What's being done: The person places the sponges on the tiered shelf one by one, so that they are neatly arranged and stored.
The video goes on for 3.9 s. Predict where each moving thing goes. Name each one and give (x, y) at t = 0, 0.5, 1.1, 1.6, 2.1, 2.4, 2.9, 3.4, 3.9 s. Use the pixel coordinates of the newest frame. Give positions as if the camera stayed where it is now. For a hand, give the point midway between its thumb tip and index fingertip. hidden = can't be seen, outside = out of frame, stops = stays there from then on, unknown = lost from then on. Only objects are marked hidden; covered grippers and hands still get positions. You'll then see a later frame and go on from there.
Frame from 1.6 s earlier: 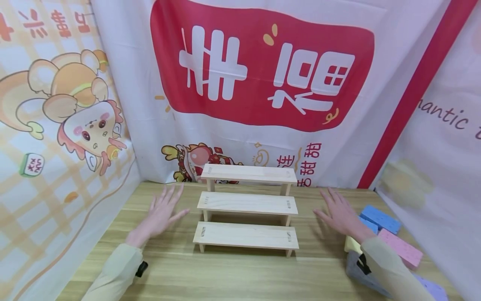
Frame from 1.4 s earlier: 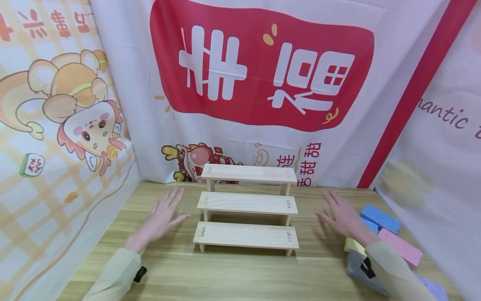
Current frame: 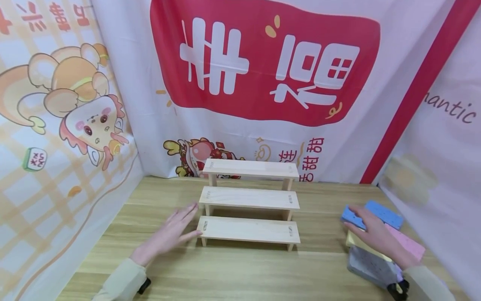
purple sponge: (399, 273) (399, 273) (399, 273) (399, 273) (399, 273) (399, 273) (399, 273) (399, 273) (412, 269)
right hand: (342, 215) (353, 224) (366, 233) (376, 239) (394, 249) (404, 255) (410, 268) (413, 274) (414, 281)

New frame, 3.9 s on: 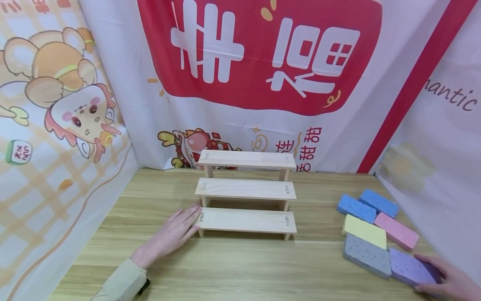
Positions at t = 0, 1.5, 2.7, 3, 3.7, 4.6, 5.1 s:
purple sponge: (415, 271) (411, 247) (369, 201) (358, 192) (334, 174) (294, 162) (281, 157)
right hand: (408, 269) (411, 243) (369, 201) (359, 190) (333, 173) (296, 160) (281, 156)

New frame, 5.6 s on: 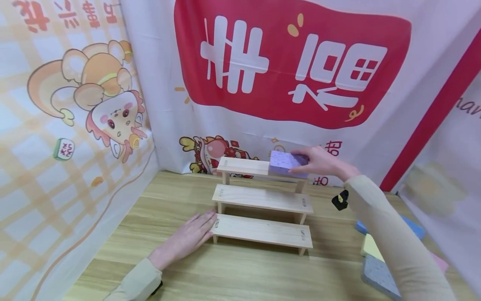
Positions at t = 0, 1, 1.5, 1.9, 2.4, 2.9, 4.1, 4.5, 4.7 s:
purple sponge: (288, 164) (264, 162) (257, 162) (251, 162) stops
right hand: (285, 162) (261, 160) (254, 159) (249, 160) (247, 160) (246, 161) (261, 158) (269, 161) (273, 162)

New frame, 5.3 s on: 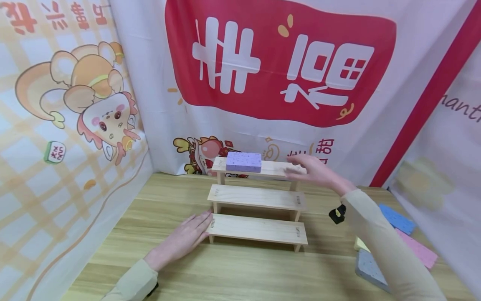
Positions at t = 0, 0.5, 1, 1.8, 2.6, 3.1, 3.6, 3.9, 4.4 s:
right hand: (282, 169) (296, 177) (310, 187) (328, 209) (351, 233) (365, 244) (380, 258) (386, 262) (389, 269)

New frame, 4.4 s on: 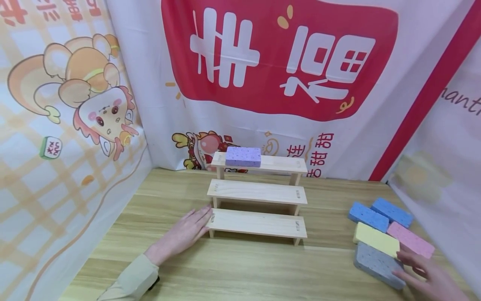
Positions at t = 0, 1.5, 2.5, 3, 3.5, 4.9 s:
gray sponge: (380, 266) (379, 267) (376, 263) (373, 241) (364, 219) (331, 172)
right hand: (387, 260) (383, 270) (380, 264) (379, 245) (370, 222) (335, 176)

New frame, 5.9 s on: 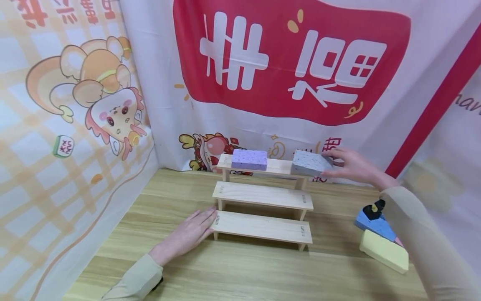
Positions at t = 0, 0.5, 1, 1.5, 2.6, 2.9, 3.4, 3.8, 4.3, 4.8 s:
gray sponge: (312, 164) (303, 163) (296, 163) (291, 163) stops
right hand: (317, 165) (307, 163) (300, 162) (296, 162) (292, 164) (292, 164) (294, 162) (302, 163) (313, 167) (330, 176)

